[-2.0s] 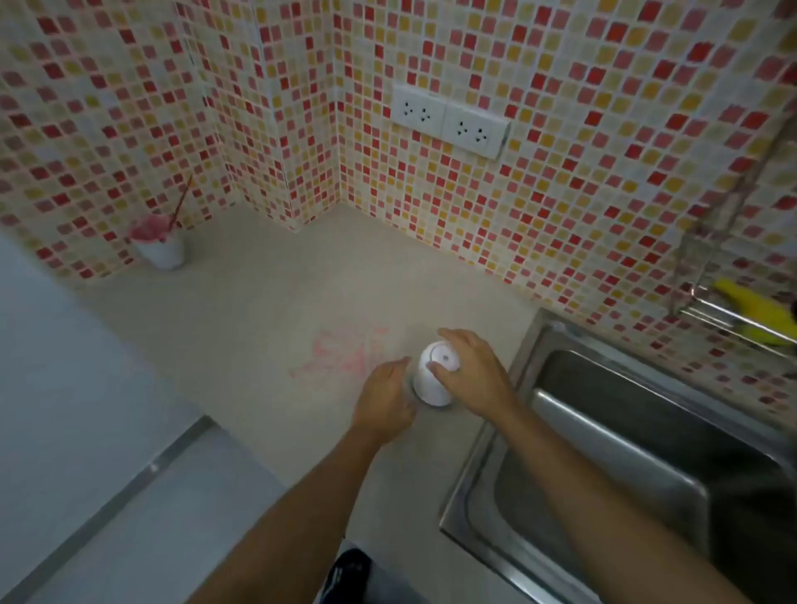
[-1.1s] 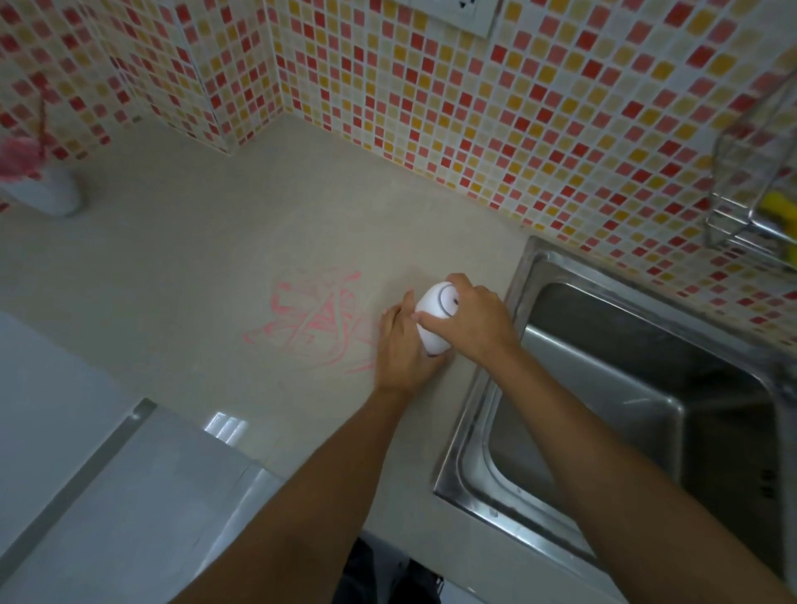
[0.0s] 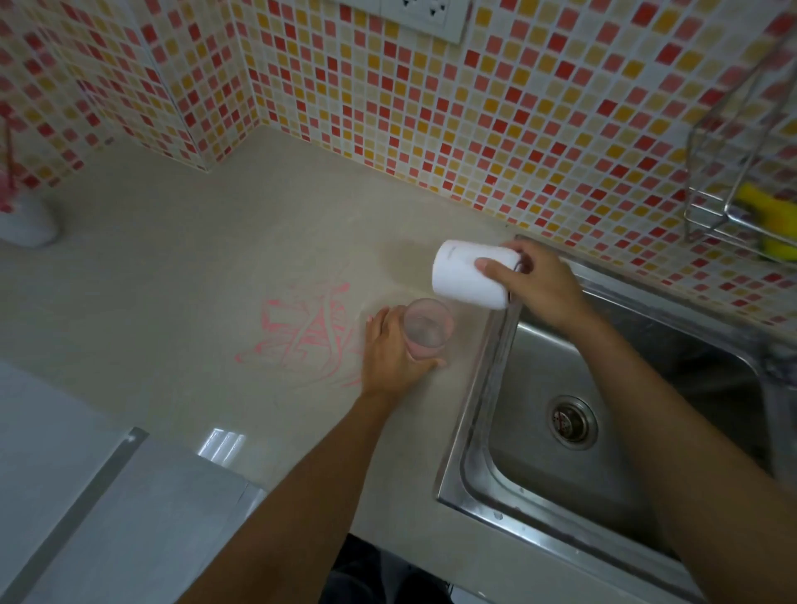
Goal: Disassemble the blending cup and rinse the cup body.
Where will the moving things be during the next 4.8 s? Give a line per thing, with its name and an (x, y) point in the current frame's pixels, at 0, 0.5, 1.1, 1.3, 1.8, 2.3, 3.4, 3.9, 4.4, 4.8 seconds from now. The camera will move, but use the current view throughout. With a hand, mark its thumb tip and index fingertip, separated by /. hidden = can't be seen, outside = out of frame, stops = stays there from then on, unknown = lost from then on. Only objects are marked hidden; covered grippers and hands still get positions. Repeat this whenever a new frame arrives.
white blender lid with stirring rod: (474, 274) (456, 300) (447, 308) stops
clear blending cup body: (427, 329) (398, 320) (441, 376) (513, 408) (566, 448) (575, 442) (788, 400) outside outside outside
left hand: (445, 363)/(401, 310) (419, 348)/(379, 304) (453, 408)/(439, 356) (519, 444)/(508, 385) (556, 466)/(557, 430) (548, 449)/(586, 410) (790, 444)/(778, 383) outside outside outside/(796, 387)
right hand: (480, 263)/(497, 248) (437, 329)/(469, 293) (489, 378)/(530, 347) (551, 478)/(587, 444) (641, 521)/(670, 494) (638, 522)/(669, 492) outside outside outside outside

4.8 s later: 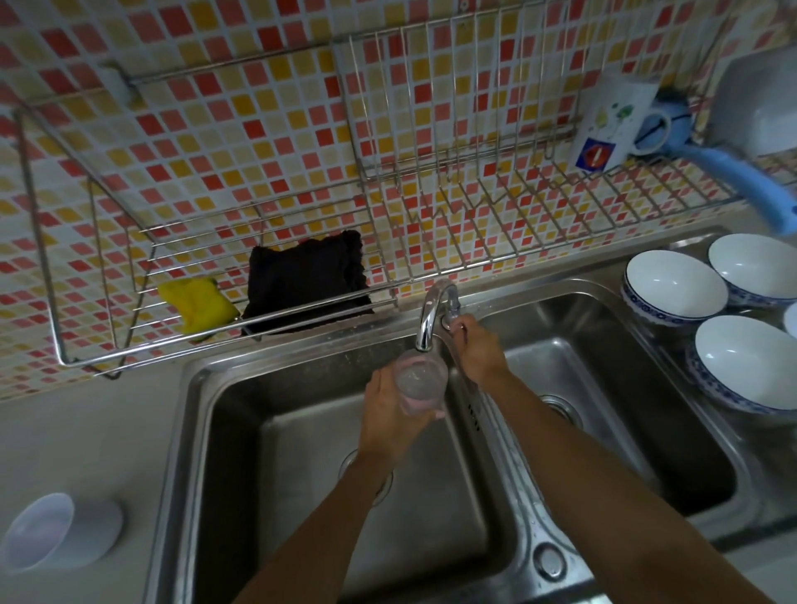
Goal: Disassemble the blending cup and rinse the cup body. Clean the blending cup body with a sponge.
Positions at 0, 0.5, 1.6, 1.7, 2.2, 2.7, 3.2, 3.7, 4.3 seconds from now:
clear blending cup body: (420, 381) (419, 380) (385, 420) (386, 419) (386, 426) (388, 423) (336, 445) (243, 520) (209, 490)
left hand: (445, 418)/(410, 361) (448, 415)/(413, 358) (362, 438)/(366, 398) (352, 438)/(366, 393) (353, 437)/(368, 388) (358, 443)/(366, 398) (343, 460)/(316, 425) (273, 528)/(234, 511) (237, 519)/(184, 482)
right hand: (459, 328)/(456, 333) (464, 325)/(459, 331) (482, 422)/(475, 391) (481, 422)/(475, 390) (481, 423)/(475, 391) (481, 423)/(474, 390) (470, 418)/(468, 380) (420, 520)/(399, 468) (267, 461)/(256, 414)

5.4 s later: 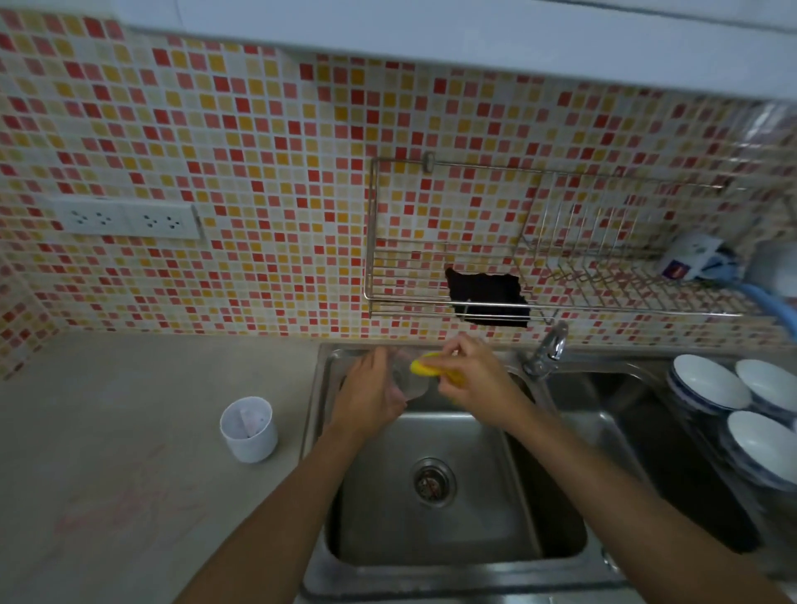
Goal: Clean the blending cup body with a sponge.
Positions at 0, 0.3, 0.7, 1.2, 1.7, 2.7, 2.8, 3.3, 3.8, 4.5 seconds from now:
clear blending cup body: (406, 375) (433, 369) (451, 376) (453, 372) (459, 382) (467, 372) stops
yellow sponge: (436, 369) (450, 391) (471, 402) (472, 380) (472, 385) (471, 380) (473, 378) stops
left hand: (397, 395)/(395, 357) (428, 383)/(424, 344) (447, 394)/(444, 357) (466, 401)/(449, 355) (461, 406)/(458, 362) (481, 408)/(466, 346) (477, 399)/(467, 347) (467, 386)/(461, 345) (470, 391)/(470, 352) (475, 394)/(466, 339)
right hand: (439, 380)/(421, 359) (453, 397)/(437, 382) (471, 404)/(455, 393) (476, 395)/(467, 384) (480, 399)/(461, 394) (489, 405)/(470, 386) (488, 395)/(470, 379) (480, 398)/(458, 383) (481, 389)/(458, 391) (487, 396)/(470, 379)

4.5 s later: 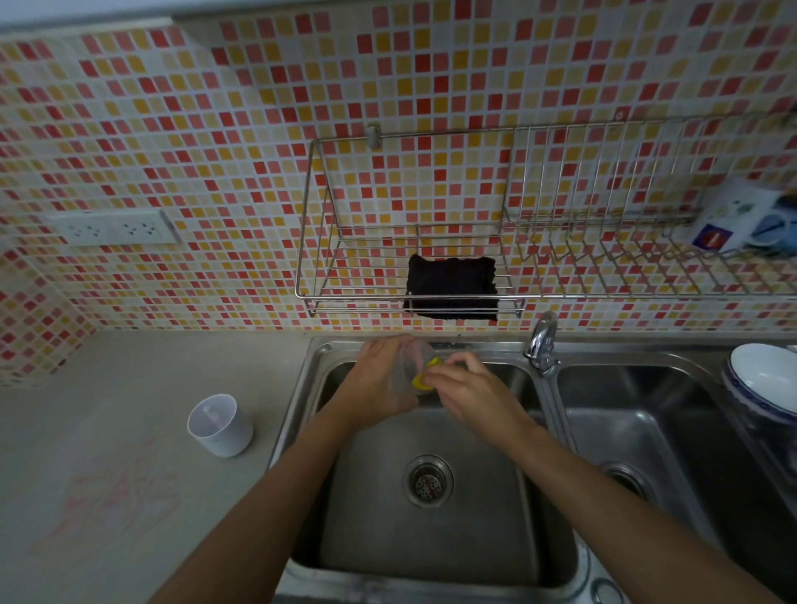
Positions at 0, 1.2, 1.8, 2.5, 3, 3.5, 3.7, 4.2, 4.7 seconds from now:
clear blending cup body: (415, 367) (406, 377) (402, 367) (403, 370) (403, 378) (408, 368) (404, 370) (396, 381) (398, 384)
yellow sponge: (426, 376) (424, 406) (424, 371) (408, 385) (412, 397) (424, 374) (409, 396) (399, 404) (413, 385)
left hand: (422, 400)/(414, 337) (408, 401)/(406, 347) (422, 405)/(399, 337) (408, 391)/(406, 340) (403, 401)/(411, 346) (423, 404)/(404, 339) (412, 396)/(404, 340) (401, 403)/(402, 358) (398, 410)/(405, 352)
right hand: (440, 401)/(418, 382) (425, 401)/(402, 391) (437, 403)/(411, 380) (426, 402)/(402, 389) (423, 410)/(401, 399) (435, 404)/(415, 384) (420, 397)/(399, 382) (415, 415)/(389, 404) (438, 415)/(411, 397)

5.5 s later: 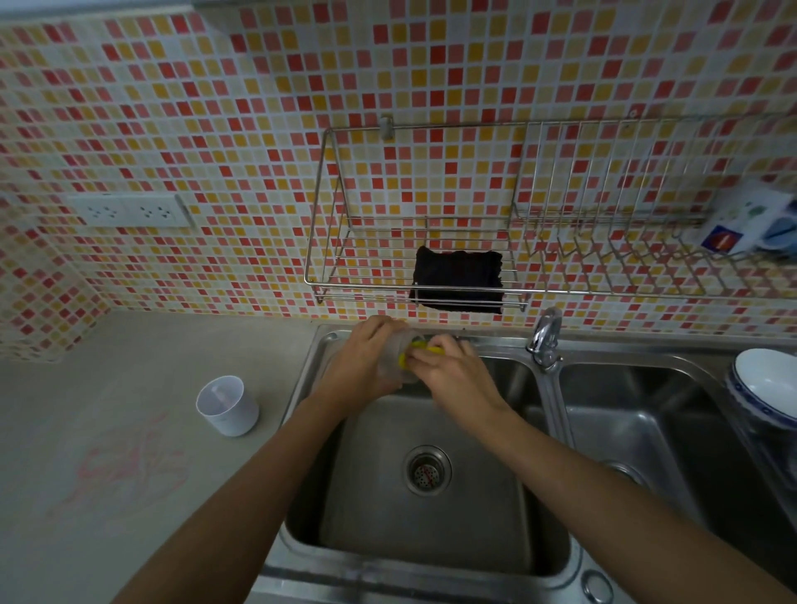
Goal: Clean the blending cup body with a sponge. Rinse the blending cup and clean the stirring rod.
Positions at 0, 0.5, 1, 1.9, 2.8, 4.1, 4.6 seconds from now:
clear blending cup body: (400, 355) (400, 355) (395, 363) (403, 372) (371, 360) (438, 388) (524, 380)
yellow sponge: (417, 354) (407, 366) (411, 368) (407, 390) (432, 316) (389, 281) (389, 281)
left hand: (412, 379)/(408, 326) (407, 379)/(405, 327) (404, 393)/(405, 329) (401, 387)/(407, 337) (375, 389)/(370, 330) (450, 421)/(438, 370) (535, 413)/(528, 361)
right hand: (429, 383)/(408, 367) (416, 378)/(395, 368) (424, 391)/(403, 375) (417, 387)/(394, 377) (430, 309)/(418, 290) (534, 401)/(536, 376) (536, 394)/(525, 361)

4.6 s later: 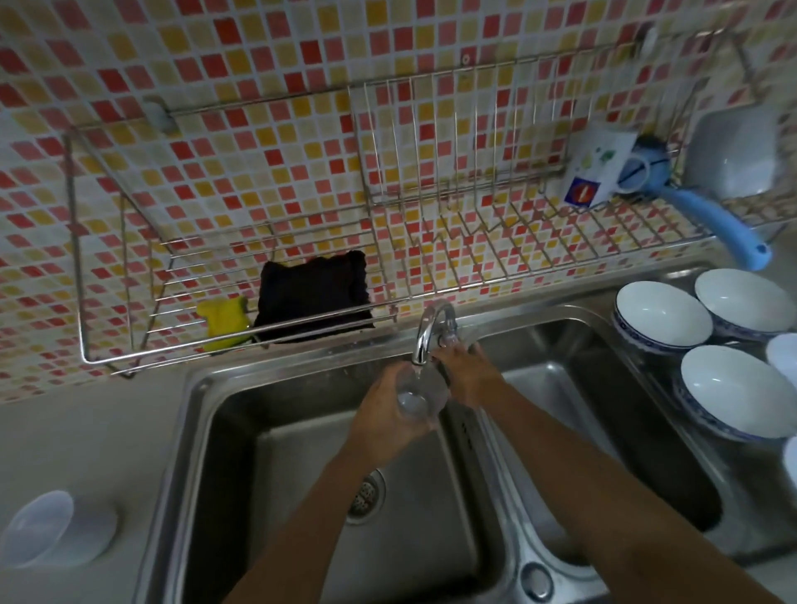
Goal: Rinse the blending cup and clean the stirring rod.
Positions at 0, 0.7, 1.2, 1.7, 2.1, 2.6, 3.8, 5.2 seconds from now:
clear blending cup body: (421, 391) (426, 411) (410, 413) (419, 418) (416, 409) (412, 409) hidden outside
left hand: (439, 426)/(421, 368) (448, 440)/(426, 394) (436, 439)/(400, 399) (447, 445)/(408, 399) (439, 440)/(406, 389) (436, 440)/(405, 388) (296, 594)/(311, 534) outside/(30, 602)
right hand: (447, 385)/(429, 353) (457, 392)/(427, 352) (458, 390)/(430, 354) (455, 391)/(429, 359) (444, 342)/(447, 350) (447, 339)/(446, 343) (402, 561)/(411, 522) (352, 575)/(350, 543)

